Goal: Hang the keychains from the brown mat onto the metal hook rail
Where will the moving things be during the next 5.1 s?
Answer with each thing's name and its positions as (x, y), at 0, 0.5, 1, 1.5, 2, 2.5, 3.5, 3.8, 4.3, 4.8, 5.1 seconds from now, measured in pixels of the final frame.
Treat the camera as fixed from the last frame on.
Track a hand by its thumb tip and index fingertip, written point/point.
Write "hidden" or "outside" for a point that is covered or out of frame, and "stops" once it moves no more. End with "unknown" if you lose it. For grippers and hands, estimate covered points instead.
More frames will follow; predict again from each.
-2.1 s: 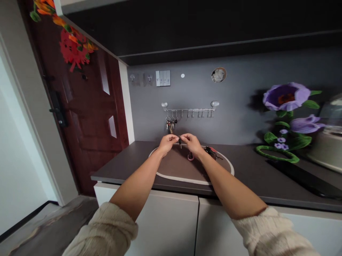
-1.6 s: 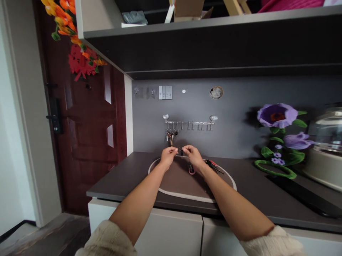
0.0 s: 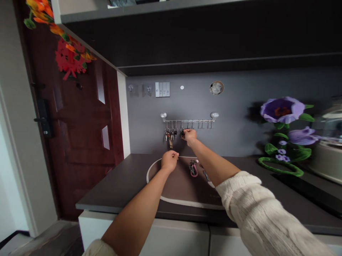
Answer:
silver key on a ring: hidden hidden (193, 168) (193, 168) (189, 166) (187, 161) (188, 159) (190, 160) (189, 158) (189, 154) (190, 147)
left hand: (178, 153)/(179, 157) (177, 155)/(179, 156) (187, 159)/(187, 159) (191, 167)/(190, 168) (188, 164)/(187, 165) (184, 158)/(185, 158) (185, 156)/(186, 154) (189, 157)/(188, 156) (188, 154)/(186, 154) (189, 153)/(187, 152) (185, 151)/(185, 151)
right hand: (183, 129)/(183, 131) (186, 135)/(186, 135) (194, 152)/(193, 150) (195, 161)/(191, 159) (194, 161)/(190, 158) (189, 158)/(189, 160) (189, 155)/(189, 156) (190, 154)/(188, 155) (189, 154)/(189, 155) (191, 151)/(192, 154) (191, 142)/(192, 144)

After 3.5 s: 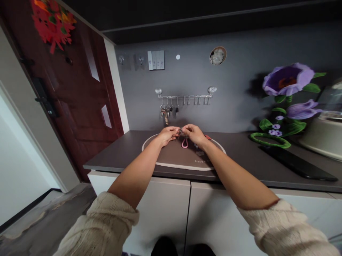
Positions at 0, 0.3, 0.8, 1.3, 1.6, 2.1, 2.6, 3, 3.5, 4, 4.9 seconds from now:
silver key on a ring: (181, 132) (182, 133) (181, 131) (182, 128) (183, 121) (184, 108) stops
right hand: (182, 129)/(182, 130) (183, 128)/(182, 130) (182, 128)/(183, 130) (184, 126)/(185, 128) (185, 117)/(186, 119) (187, 104)/(187, 105) (187, 105)/(186, 105) (186, 108)/(186, 108) (187, 115)/(186, 114) (187, 132)/(185, 132) (190, 139)/(188, 139)

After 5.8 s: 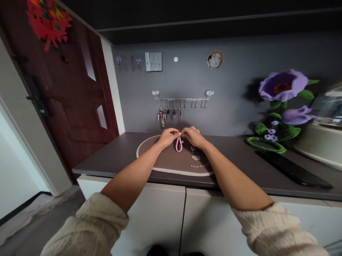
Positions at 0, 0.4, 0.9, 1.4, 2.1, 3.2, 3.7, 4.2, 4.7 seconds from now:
keychain with pink loop strap: (179, 144) (175, 141) (177, 139) (176, 138) (176, 135) (183, 115) (184, 117) stops
left hand: (181, 134)/(181, 133) (180, 134)/(181, 131) (181, 134)/(182, 131) (179, 127)/(179, 127) (177, 126)/(178, 125) (174, 130)/(176, 132) (174, 130)/(176, 132) (175, 130)/(176, 131) (182, 128)/(183, 128)
right hand: (183, 135)/(181, 135) (184, 131)/(181, 133) (184, 127)/(182, 128) (182, 125)/(182, 127) (183, 126)/(183, 128) (190, 108)/(190, 107) (190, 111)/(189, 110) (191, 113)/(190, 113) (197, 118)/(196, 117)

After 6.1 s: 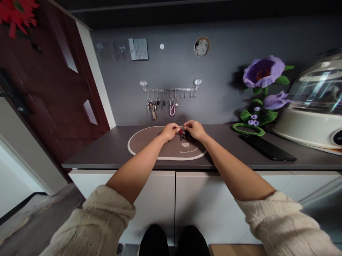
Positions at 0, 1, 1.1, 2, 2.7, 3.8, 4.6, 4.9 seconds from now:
keys with red strap: (182, 133) (178, 127) (178, 126) (175, 121) (182, 123) (183, 103) stops
left hand: (180, 129)/(181, 130) (175, 118)/(175, 119) (174, 118)/(174, 119) (168, 116)/(169, 116) (178, 121)/(178, 121) (174, 119)/(175, 120) stops
right hand: (185, 128)/(183, 126) (180, 130)/(179, 129) (180, 130)/(177, 129) (181, 123)/(181, 124) (185, 116)/(184, 118) (184, 95)/(185, 97) (185, 96)/(184, 97) (184, 98)/(183, 99)

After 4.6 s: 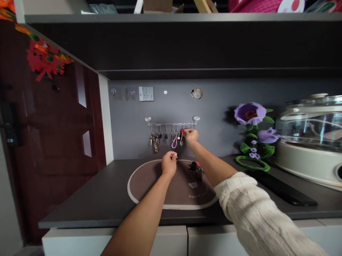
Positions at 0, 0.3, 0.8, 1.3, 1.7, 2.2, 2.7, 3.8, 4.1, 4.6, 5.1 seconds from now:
black keys with brown tag: (195, 168) (195, 168) (195, 168) (195, 168) (195, 168) (195, 168) (196, 173) (194, 168) (193, 168) (191, 164) (187, 157)
left hand: (176, 153)/(177, 155) (176, 153)/(177, 155) (176, 154)/(177, 155) (175, 154)/(176, 155) (176, 154)/(178, 154) (182, 158)/(183, 159) (179, 157)/(180, 157) (186, 156)/(187, 154) (188, 152)/(189, 152) (184, 150)/(185, 149) (182, 148)/(182, 146)
right hand: (185, 130)/(183, 131) (184, 132)/(183, 132) (186, 134)/(184, 134) (187, 136)/(186, 136) (190, 144)/(190, 145) (190, 161)/(188, 161) (192, 164)/(188, 164) (191, 154)/(191, 153) (192, 151)/(191, 151) (190, 153)/(190, 152) (189, 154)/(188, 149)

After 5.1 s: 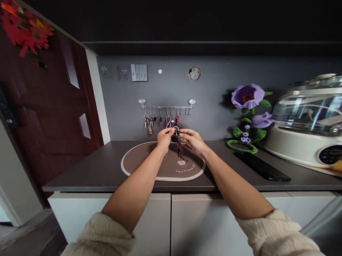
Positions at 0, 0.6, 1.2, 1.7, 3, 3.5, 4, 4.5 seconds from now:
black keys with brown tag: (177, 137) (180, 137) (180, 133) (184, 126) (182, 125) stops
left hand: (175, 129)/(176, 128) (179, 129)/(178, 128) (178, 130)/(177, 128) (174, 130)/(175, 130) (173, 134)/(174, 133) (177, 142)/(177, 141) (178, 150)/(177, 151) (176, 146)/(177, 147)
right hand: (181, 135)/(181, 131) (183, 132)/(181, 131) (183, 125)/(183, 128) (186, 116)/(186, 117) (183, 117)/(184, 119) (182, 130)/(182, 128) (181, 146)/(180, 146) (178, 145)/(178, 145)

